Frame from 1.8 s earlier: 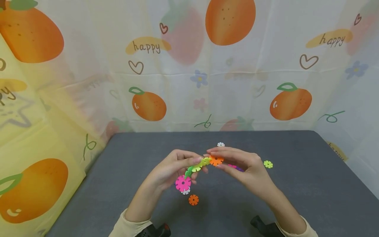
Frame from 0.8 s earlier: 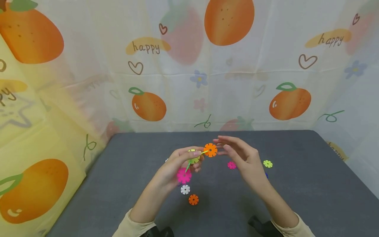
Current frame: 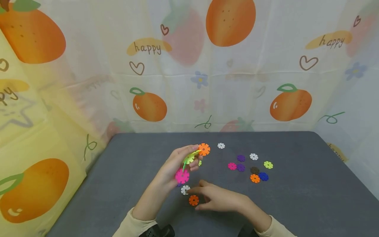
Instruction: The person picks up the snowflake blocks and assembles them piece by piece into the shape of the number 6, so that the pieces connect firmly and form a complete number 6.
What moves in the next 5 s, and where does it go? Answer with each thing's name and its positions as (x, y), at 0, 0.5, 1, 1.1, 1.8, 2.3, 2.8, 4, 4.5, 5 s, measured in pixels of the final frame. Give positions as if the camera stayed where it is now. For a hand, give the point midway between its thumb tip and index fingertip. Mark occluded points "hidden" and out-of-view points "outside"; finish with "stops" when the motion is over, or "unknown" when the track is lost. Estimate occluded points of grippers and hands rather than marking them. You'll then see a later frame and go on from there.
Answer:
multicolored snowflake block chain: (189, 159) (189, 165) (188, 165) (186, 164) (186, 165) (187, 166) (187, 166) (188, 167) (191, 164) (191, 168)
orange snowflake block: (194, 200) (202, 202) (207, 193) (208, 181) (214, 155) (214, 156) (213, 156) (212, 157) (215, 154) (216, 155)
left hand: (195, 150) (196, 155) (194, 155) (193, 155) (194, 156) (194, 157) (195, 158) (196, 157) (197, 151) (199, 156)
right hand: (189, 199) (197, 203) (202, 193) (202, 182) (212, 157) (210, 158) (211, 158) (210, 162) (212, 157) (211, 156)

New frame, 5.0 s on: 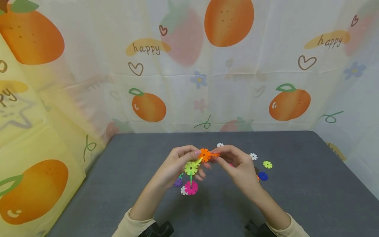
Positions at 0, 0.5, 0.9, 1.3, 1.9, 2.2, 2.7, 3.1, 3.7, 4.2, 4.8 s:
multicolored snowflake block chain: (191, 168) (189, 169) (191, 166) (194, 164) (187, 166) (189, 167) (190, 169) (188, 172) (184, 170) (184, 170) (187, 179)
orange snowflake block: (214, 155) (212, 157) (214, 154) (217, 151) (207, 151) (207, 150) (207, 151) (206, 153) (206, 151) (205, 152) (205, 158)
white snowflake block: (184, 191) (184, 191) (184, 191) (184, 191) (184, 191) (184, 191) (194, 198) (202, 182) (219, 147) (217, 151) (214, 155)
right hand: (210, 156) (210, 159) (210, 157) (212, 154) (203, 158) (185, 195) (189, 199) (193, 194) (214, 151) (215, 153) (211, 160)

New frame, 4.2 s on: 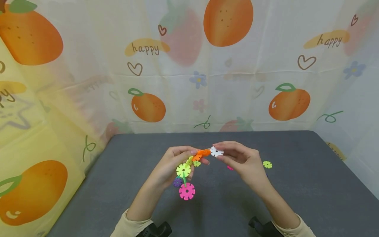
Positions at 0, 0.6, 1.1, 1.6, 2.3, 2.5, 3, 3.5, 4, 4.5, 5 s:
multicolored snowflake block chain: (184, 170) (186, 180) (188, 179) (183, 170) (182, 175) (182, 175) (186, 177) (182, 176) stops
orange snowflake block: (205, 153) (205, 158) (206, 158) (202, 155) (199, 157) (199, 157) (196, 156) (194, 157) (194, 158) (194, 160) (193, 161)
white snowflake block: (216, 151) (213, 155) (213, 155) (210, 151) (207, 154) (205, 154) (202, 152) (200, 155) (200, 155) (200, 157) (199, 158)
lime yellow snowflake block: (197, 163) (197, 163) (197, 163) (197, 163) (197, 166) (202, 172) (208, 179) (214, 152) (210, 156) (208, 159) (207, 161)
right hand: (214, 153) (211, 161) (210, 160) (197, 166) (195, 175) (198, 176) (201, 175) (210, 153) (208, 158) (206, 164) (205, 165)

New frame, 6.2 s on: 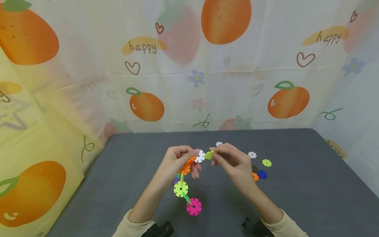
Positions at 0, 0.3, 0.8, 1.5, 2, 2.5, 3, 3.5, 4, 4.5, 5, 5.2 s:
white snowflake block: (200, 156) (199, 156) (199, 155) (196, 154) (197, 155) (197, 154) (194, 151) (193, 152) (193, 154) (195, 157) stops
lime yellow snowflake block: (210, 155) (209, 156) (207, 156) (204, 154) (205, 155) (204, 154) (201, 150) (202, 150) (201, 150) (202, 153) (204, 155) (204, 156)
orange snowflake block: hidden hidden hidden hidden (194, 166) (202, 170) (205, 158) (216, 145) (216, 146) (215, 151) (214, 153) (213, 154)
right hand: (209, 155) (208, 158) (205, 160) (187, 173) (187, 170) (198, 170) (200, 158) (211, 146) (214, 148) (212, 153) (211, 156) (210, 156)

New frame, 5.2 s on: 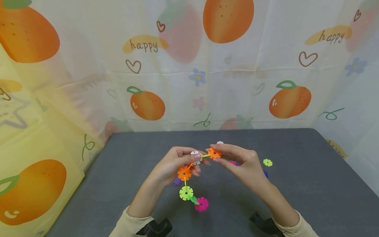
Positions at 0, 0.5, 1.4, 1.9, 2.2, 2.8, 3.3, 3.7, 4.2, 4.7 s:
multicolored snowflake block chain: (185, 181) (187, 180) (179, 172) (180, 172) (179, 172) (179, 173) (180, 176) stops
orange snowflake block: (191, 165) (192, 164) (183, 160) (184, 160) (182, 158) (183, 160) (184, 163) (183, 164) stops
white snowflake block: (196, 157) (198, 156) (190, 156) (190, 155) (189, 155) (190, 156) (190, 158) stops
lime yellow snowflake block: (205, 156) (207, 154) (199, 152) (198, 151) (197, 151) (197, 151) (197, 155) stops
orange snowflake block: (214, 153) (214, 152) (205, 152) (204, 151) (202, 150) (204, 149) (204, 151) stops
dark brown snowflake block: hidden hidden (202, 158) (201, 157) (203, 157) (212, 155) stops
left hand: (200, 156) (200, 154) (194, 153) (194, 151) (193, 150) (195, 150) (196, 152) (195, 152) (196, 153) (196, 155)
right hand: (212, 156) (212, 147) (192, 159) (194, 158) (196, 158) (210, 157) stops

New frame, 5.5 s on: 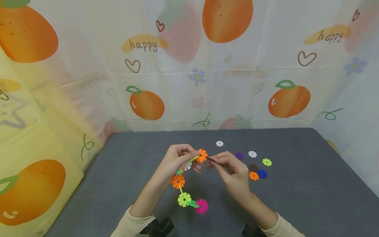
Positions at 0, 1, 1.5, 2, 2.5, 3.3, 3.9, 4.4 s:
dark brown snowflake block: (211, 159) (218, 153) (211, 157) (212, 158) (211, 159) (208, 155) (205, 151) (206, 152)
left hand: (197, 155) (192, 153) (194, 154) (196, 155) (197, 156) (195, 152) (195, 146) (196, 147)
right hand: (208, 162) (214, 155) (209, 155) (208, 160) (208, 162) (207, 157) (181, 188) (189, 186)

